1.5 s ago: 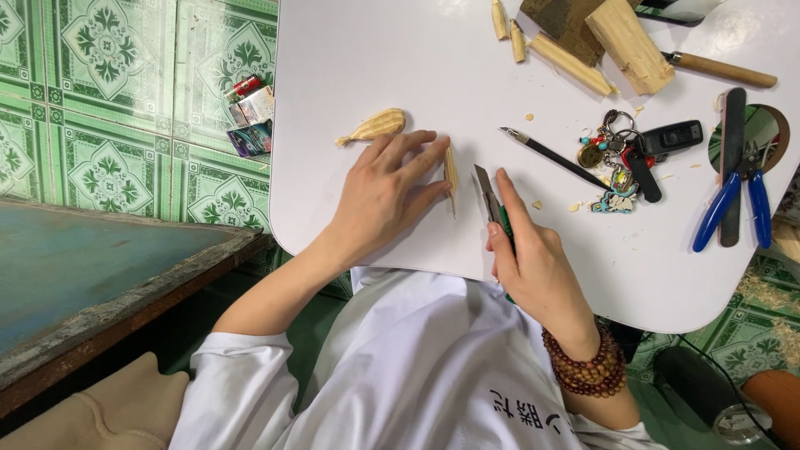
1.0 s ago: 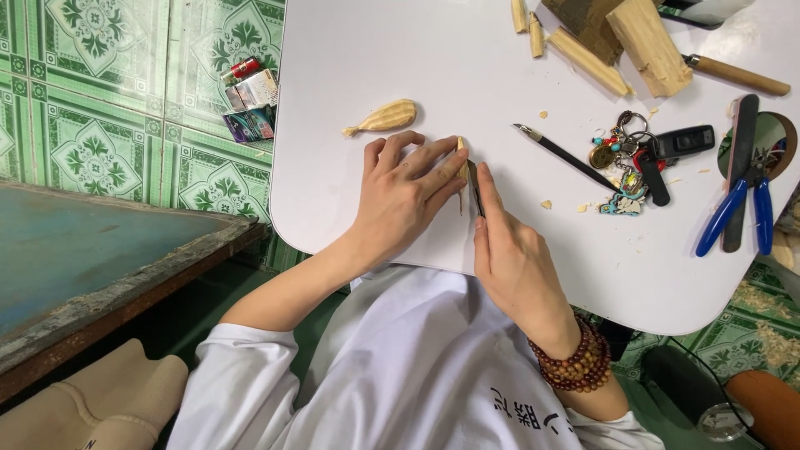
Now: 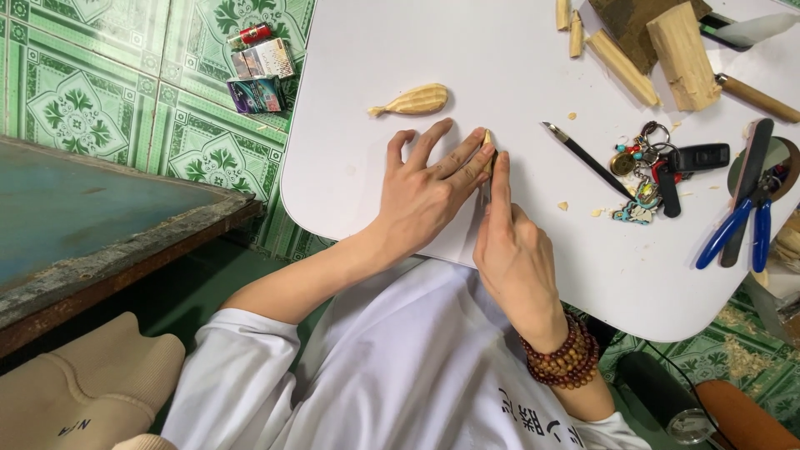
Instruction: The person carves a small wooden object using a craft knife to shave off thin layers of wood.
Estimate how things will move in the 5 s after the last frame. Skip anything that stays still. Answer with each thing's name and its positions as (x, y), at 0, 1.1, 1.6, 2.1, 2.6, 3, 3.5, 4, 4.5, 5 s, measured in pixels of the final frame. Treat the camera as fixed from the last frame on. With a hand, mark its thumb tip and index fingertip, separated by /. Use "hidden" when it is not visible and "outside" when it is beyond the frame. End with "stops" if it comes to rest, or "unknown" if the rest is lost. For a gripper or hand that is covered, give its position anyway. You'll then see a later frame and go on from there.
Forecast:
green-handled utility knife: (490, 190) (527, 224) (531, 211) (516, 205) (516, 203) (512, 199) (506, 196) stops
right hand: (494, 208)/(500, 153) (522, 241)/(544, 183) (527, 231)/(555, 174) (511, 228)/(533, 172) (511, 227)/(533, 169) (512, 225)/(530, 168) (506, 228)/(522, 171) (507, 221)/(521, 169) (509, 222)/(520, 169) (510, 233)/(523, 179)

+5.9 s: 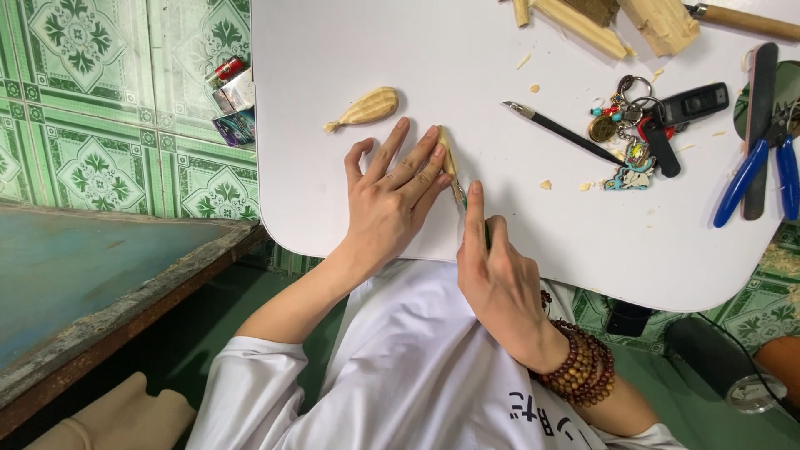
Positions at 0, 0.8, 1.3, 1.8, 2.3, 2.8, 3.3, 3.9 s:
green-handled utility knife: (464, 202) (460, 201) (484, 198) (513, 205) (519, 207) (500, 211) (483, 214) (467, 210)
slim carved wooden piece: (448, 157) (447, 156) (448, 158) (452, 167) (460, 168) (462, 166) (463, 164) (456, 165)
left hand: (452, 173)/(451, 146) (453, 171)/(450, 145) (452, 176)/(444, 143) (446, 177)/(475, 151) (451, 175)/(472, 153) (464, 176)/(473, 133) (467, 179)/(473, 139) (463, 178)/(466, 138)
right hand: (475, 231)/(472, 181) (481, 234)/(471, 179) (489, 224)/(496, 165) (508, 226)/(522, 167) (513, 227)/(527, 168) (499, 234)/(514, 176) (481, 242)/(496, 187) (472, 241)/(483, 189)

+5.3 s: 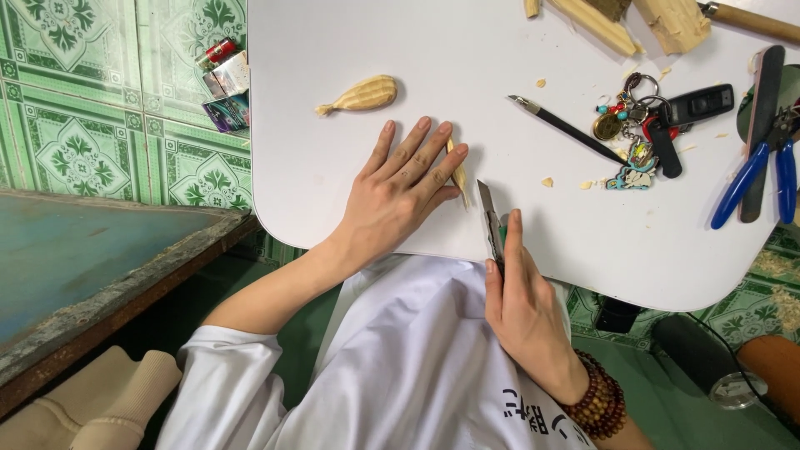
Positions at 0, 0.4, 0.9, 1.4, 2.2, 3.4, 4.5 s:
green-handled utility knife: (495, 234) (484, 231) (521, 235) (545, 222) (498, 218) (471, 205) (473, 193)
slim carved wooden piece: (458, 170) (458, 175) (455, 174) (451, 173) (444, 170) (454, 154) (455, 141)
left hand: (462, 185)/(470, 144) (459, 185)/(468, 150) (449, 202)/(476, 186) (467, 203)/(434, 180) (439, 184)/(441, 158) (462, 185)/(457, 148) (467, 173)/(460, 133)
right hand: (490, 264)/(514, 208) (482, 258)/(500, 204) (538, 246)/(533, 219) (542, 234)/(545, 205) (496, 249)/(517, 188) (469, 235)/(487, 168) (475, 220)/(489, 160)

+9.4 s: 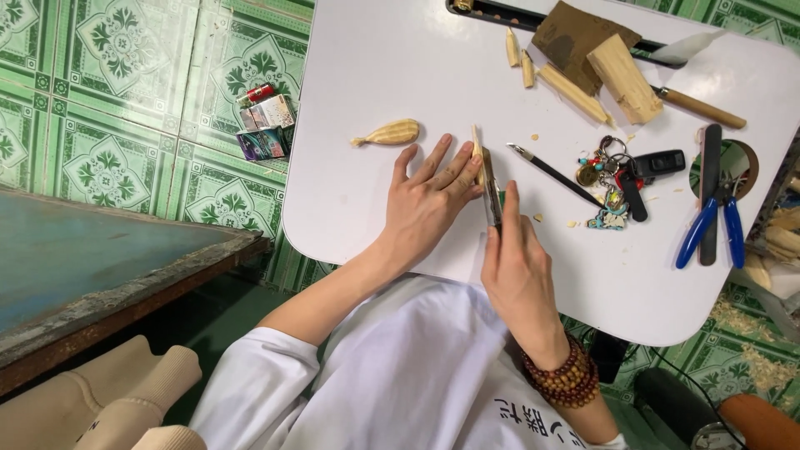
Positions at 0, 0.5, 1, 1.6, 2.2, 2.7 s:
green-handled utility knife: (495, 202) (496, 196) (492, 192) (488, 189) (490, 183) (492, 177)
right hand: (495, 228)/(509, 182) (494, 221)/(508, 176) (492, 221)/(500, 174) (493, 223)/(498, 174) (495, 231)/(502, 168) (502, 228)/(507, 160)

